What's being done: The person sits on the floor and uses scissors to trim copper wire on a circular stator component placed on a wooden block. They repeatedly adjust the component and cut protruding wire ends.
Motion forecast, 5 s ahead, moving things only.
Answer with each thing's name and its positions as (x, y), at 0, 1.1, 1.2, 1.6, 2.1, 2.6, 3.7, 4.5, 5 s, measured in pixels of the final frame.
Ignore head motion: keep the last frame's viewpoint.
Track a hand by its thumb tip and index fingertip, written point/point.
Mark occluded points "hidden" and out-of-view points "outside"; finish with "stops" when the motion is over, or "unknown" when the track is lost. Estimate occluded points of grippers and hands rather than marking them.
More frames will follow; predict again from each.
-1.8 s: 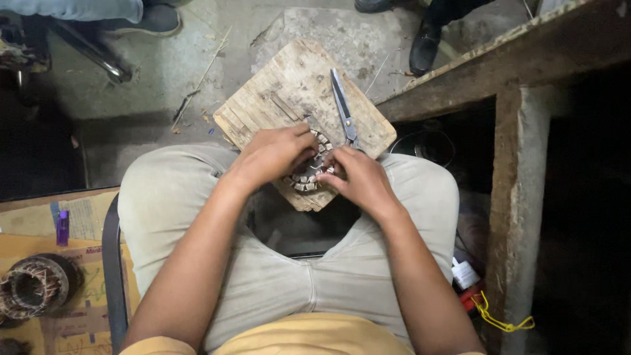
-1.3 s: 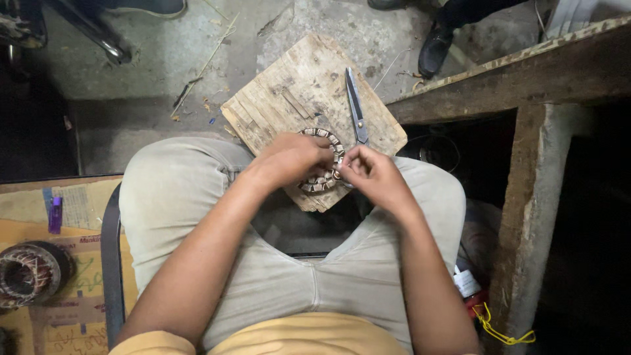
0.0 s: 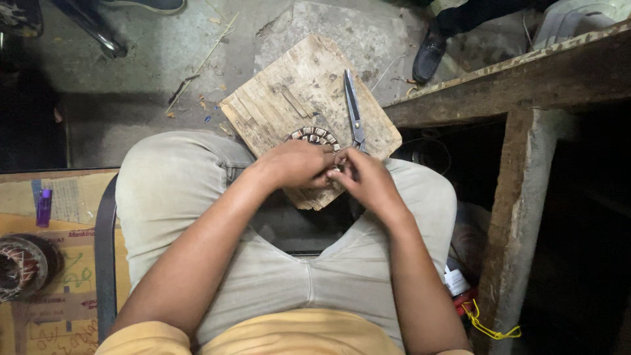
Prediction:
thin white thread: hidden hidden hidden hidden (343, 183) hidden hidden (339, 167) hidden
left hand: (326, 180)/(326, 166) (323, 177)/(325, 168) (323, 177)/(326, 167) (324, 155)/(324, 140) (319, 168)/(321, 163) (326, 155)/(321, 147) (325, 156)/(321, 145) (315, 167)/(318, 162) (320, 173)/(320, 163)
right hand: (331, 172)/(338, 162) (342, 181)/(348, 169) (334, 181)/(340, 167) (324, 178)/(330, 173) (345, 195)/(358, 201) (326, 175)/(336, 161) (318, 172)/(326, 168) (344, 185)/(354, 179) (332, 182)/(339, 178)

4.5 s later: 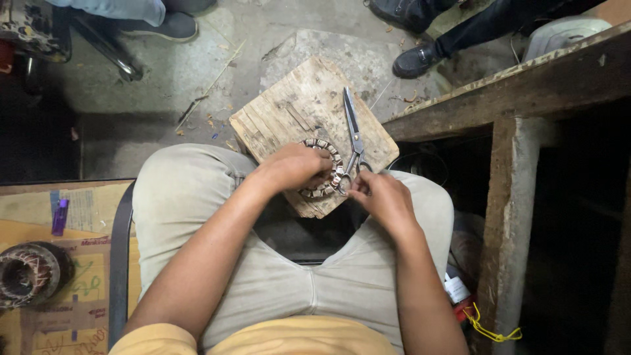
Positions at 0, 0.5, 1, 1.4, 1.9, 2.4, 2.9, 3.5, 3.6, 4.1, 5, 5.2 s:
thin white thread: (342, 178) hidden hidden hidden hidden hidden hidden (342, 177) (345, 199) hidden hidden hidden
left hand: (320, 178)/(322, 173) (325, 184)/(324, 175) (321, 176)/(324, 174) (329, 189)/(334, 177) (327, 183)/(329, 174) (333, 189)/(330, 179) (335, 173)/(330, 169) (322, 181)/(325, 178) (325, 182)/(325, 176) (331, 178)/(328, 171) (323, 186)/(327, 178) (326, 186)/(329, 179)
right hand: (347, 194)/(356, 189) (335, 192)/(343, 188) (344, 187)/(351, 182) (341, 182)/(346, 173) (344, 184)/(349, 176) (343, 184)/(346, 175) (329, 197)/(336, 191) (353, 183)/(363, 197) (353, 207)/(364, 208) (338, 193)/(343, 185) (373, 180)/(366, 201) (354, 197)/(361, 211)

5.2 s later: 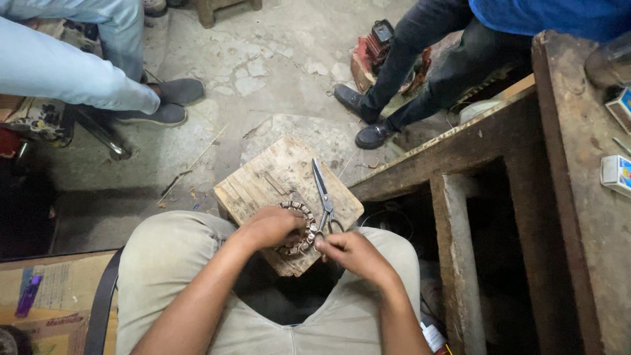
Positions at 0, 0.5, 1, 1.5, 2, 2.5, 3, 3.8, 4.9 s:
thin white thread: hidden hidden hidden hidden hidden hidden (298, 225) (323, 252) hidden
left hand: (296, 239)/(298, 233) (299, 232)/(297, 229) (293, 226)/(293, 223) (297, 238)/(300, 232) (301, 242)/(298, 235) (308, 235)/(302, 222) (299, 202)/(295, 203) (297, 235)/(299, 232) (301, 242)/(298, 236)
right hand: (321, 247)/(329, 261) (315, 234)/(321, 228) (301, 239)/(305, 233) (305, 241)/(306, 241) (307, 242)/(311, 243) (305, 246)/(308, 241) (300, 238)/(313, 246) (335, 258)/(344, 257) (308, 239)/(317, 245)

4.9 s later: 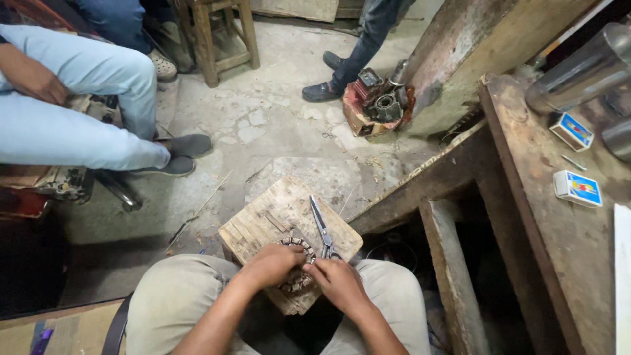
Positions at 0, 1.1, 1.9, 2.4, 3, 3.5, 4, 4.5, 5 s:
right hand: (306, 267)/(316, 274) (308, 266)/(310, 261) (302, 281)/(307, 273) (301, 278)/(301, 275) (300, 274)/(300, 273) (297, 273)/(299, 275) (342, 234)/(334, 249) (329, 248)/(344, 216) (302, 281)/(304, 270)

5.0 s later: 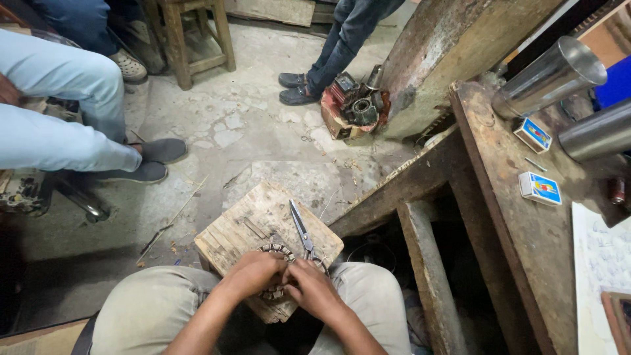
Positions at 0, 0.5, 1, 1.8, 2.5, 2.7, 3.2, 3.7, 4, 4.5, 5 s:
thin white thread: hidden hidden hidden hidden hidden hidden hidden hidden hidden (283, 258) (311, 271)
left hand: (279, 276)/(278, 275) (280, 278)/(279, 275) (282, 282)/(277, 276) (289, 278)/(285, 272) (279, 270)/(283, 268) (279, 270)/(280, 269) (274, 270)/(280, 270) (278, 277)/(279, 273) (280, 281)/(275, 278) (272, 258)/(268, 253) (274, 270)/(276, 264)
right hand: (288, 290)/(289, 279) (288, 286)/(294, 277) (289, 283)/(296, 275) (368, 283)/(371, 271) (420, 337)/(425, 323) (321, 292)/(321, 280) (293, 268)/(296, 263) (297, 265)/(297, 257) (297, 266)/(296, 258) (275, 282)/(280, 277) (332, 251)/(328, 255)

